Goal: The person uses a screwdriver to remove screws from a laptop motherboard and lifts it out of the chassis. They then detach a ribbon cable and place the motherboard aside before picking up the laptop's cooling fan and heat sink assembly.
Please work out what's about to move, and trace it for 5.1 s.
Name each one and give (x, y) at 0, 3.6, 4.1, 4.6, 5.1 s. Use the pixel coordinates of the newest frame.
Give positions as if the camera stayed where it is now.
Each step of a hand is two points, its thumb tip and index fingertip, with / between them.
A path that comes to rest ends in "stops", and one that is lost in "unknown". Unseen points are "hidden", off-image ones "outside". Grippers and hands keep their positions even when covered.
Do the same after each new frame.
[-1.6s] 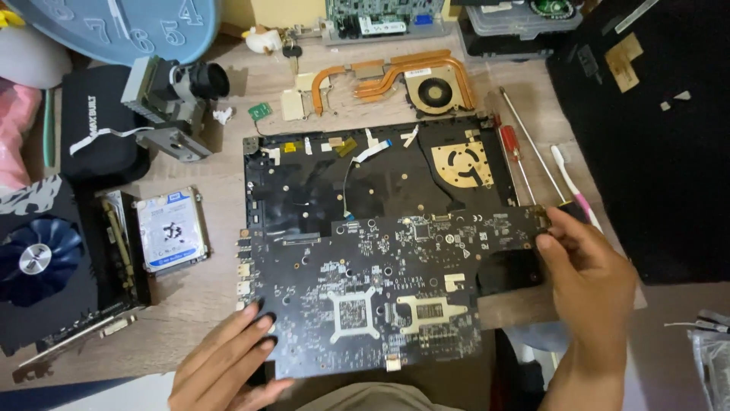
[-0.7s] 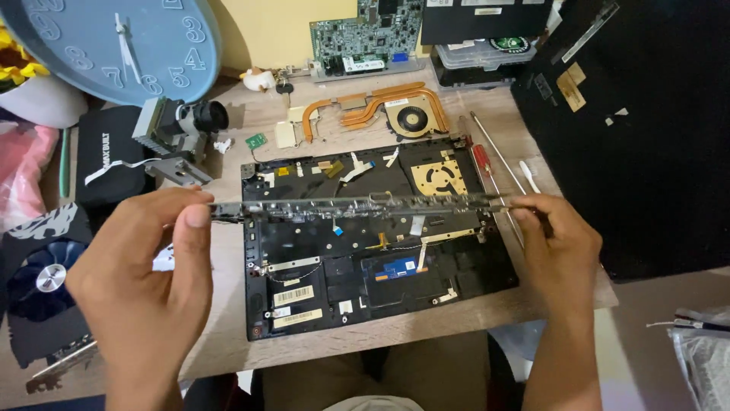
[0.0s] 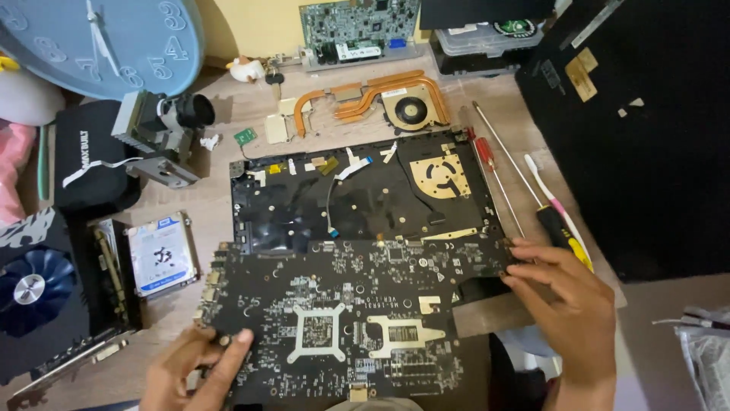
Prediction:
black laptop motherboard: (348, 308) (342, 328) (335, 316) (273, 279) (252, 244)
left hand: (255, 359)/(228, 370) (256, 391)/(245, 359) unknown
right hand: (504, 277)/(508, 266) (416, 230)/(404, 235) (433, 269)/(419, 254) (415, 282)/(415, 258) (425, 312)/(433, 293)

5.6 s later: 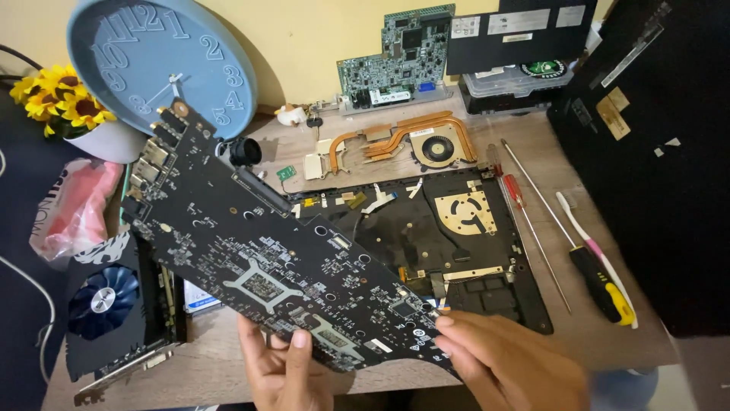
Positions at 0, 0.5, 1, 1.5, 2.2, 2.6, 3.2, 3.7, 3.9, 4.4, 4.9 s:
black laptop motherboard: (285, 268) (288, 264) (307, 259) (304, 257) (313, 260) (313, 260) (304, 243) (307, 245) (307, 247) (321, 237) (688, 153)
left hand: (305, 333)/(249, 292) (291, 343)/(217, 307) (294, 348)/(224, 298) (297, 354)/(221, 306) (316, 368)/(248, 314) (320, 363)/(263, 315) (276, 338)/(198, 310) (286, 341)/(207, 314) (288, 333)/(218, 293) (292, 318)/(238, 277) (305, 333)/(284, 294)
right hand: (445, 335)/(434, 322) (460, 330)/(449, 314) (451, 319)/(445, 317) (445, 316)/(445, 329) (443, 322)/(450, 334) (444, 326)/(447, 326) (444, 332)/(430, 296) (446, 318)/(435, 295) (450, 324)/(431, 291) (427, 333)/(424, 282) outside

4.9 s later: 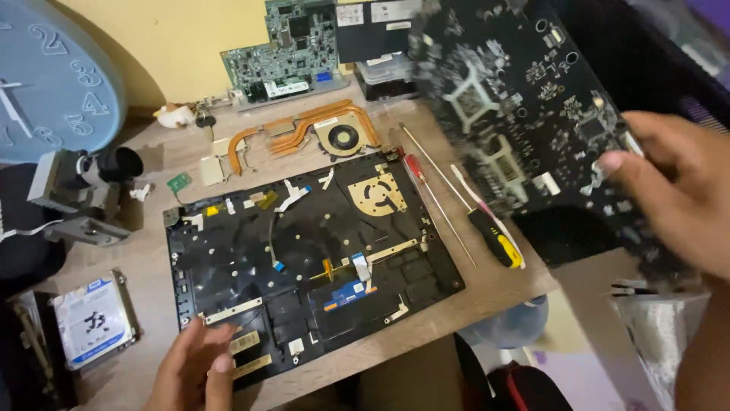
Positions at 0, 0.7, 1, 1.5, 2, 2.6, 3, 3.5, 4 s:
black laptop motherboard: (536, 120) (526, 147) (521, 149) (520, 148) (522, 147) (515, 138) (506, 130) (510, 122) (500, 137)
black laptop bottom cover: (616, 74) (616, 74) (616, 74) (616, 74) (616, 74) (616, 74) (616, 74) (559, 89) (502, 88)
left hand: (227, 356)/(195, 320) (223, 382)/(219, 349) (217, 375)/(228, 349) (220, 365)/(235, 345) (226, 384)/(235, 348) (234, 376)/(239, 355) (238, 354)/(251, 359) (235, 402)/(240, 352) (233, 402)/(240, 360)
right hand: (604, 155)/(590, 137) (583, 176)/(583, 169) (580, 185)/(581, 139) (589, 187)/(584, 149) (583, 187)/(584, 156) (572, 165)/(574, 132) (544, 163)/(557, 124) (545, 154)/(545, 110) (525, 163)/(530, 127)

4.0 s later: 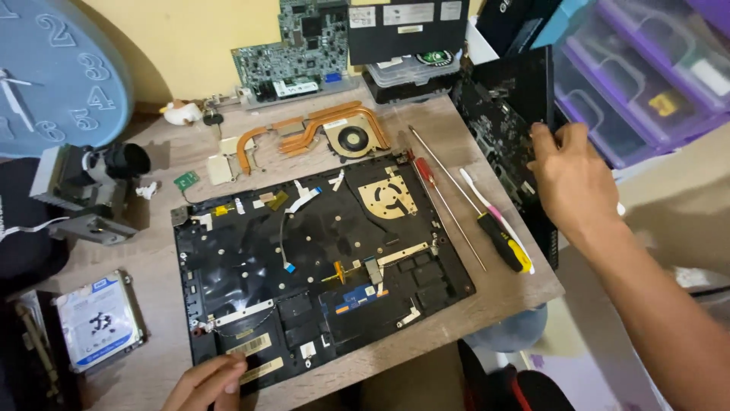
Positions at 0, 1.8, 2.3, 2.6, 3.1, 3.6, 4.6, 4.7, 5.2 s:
black laptop motherboard: (511, 143) hidden hidden hidden (590, 43) (555, 36) (526, 78) (525, 79) (519, 137)
black laptop bottom cover: (530, 97) hidden hidden (706, 192) (658, 181) (624, 161) (600, 171) (602, 170) (600, 146)
left hand: (238, 407)/(246, 364) (232, 378)/(248, 354) (545, 155)/(478, 141) (572, 205)/(516, 172) (556, 197)/(518, 213) (528, 176)/(505, 196) (556, 150)/(500, 128) (556, 146)/(499, 125) (546, 172)/(481, 162)

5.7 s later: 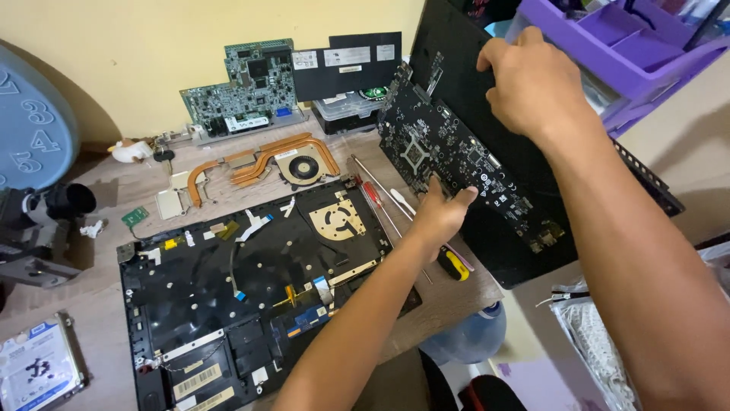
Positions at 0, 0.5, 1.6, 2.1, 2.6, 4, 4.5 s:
cooling fan and copper heat sink assembly: (262, 163) (262, 163) (262, 163) (262, 163) (262, 163) (270, 121) (262, 136)
black laptop bottom cover: (527, 154) (535, 156) (507, 128) stops
left hand: (473, 186)/(429, 178) (471, 190)/(435, 176) (439, 179)/(416, 157) unknown
right hand: (493, 93)/(486, 60) (506, 100)/(500, 48) (490, 115)/(495, 67) (434, 255)/(434, 228) (426, 246)/(433, 226) stops

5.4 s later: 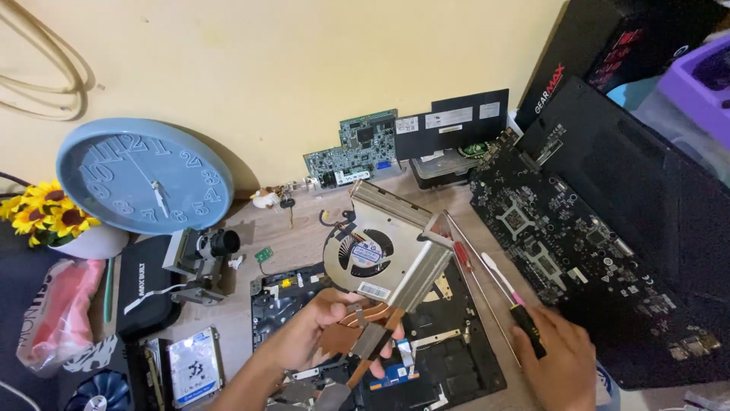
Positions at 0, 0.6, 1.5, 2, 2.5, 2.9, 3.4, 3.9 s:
cooling fan and copper heat sink assembly: (371, 291) (380, 296) (388, 299) (389, 309) (396, 305) (391, 311) stops
left hand: (351, 302)/(397, 327) (351, 311)/(379, 318) (387, 320)/(379, 270) (387, 318)/(380, 277) (369, 321)/(341, 263) (264, 344)/(272, 315) (256, 361)/(270, 329) (258, 366)/(272, 334)
right hand: (519, 331)/(528, 307) (520, 331)/(529, 304) (528, 338)/(531, 306) (463, 339)/(485, 281) (451, 326)/(470, 284) (461, 329)/(476, 286) (456, 329)/(472, 285) (456, 328)/(468, 280)

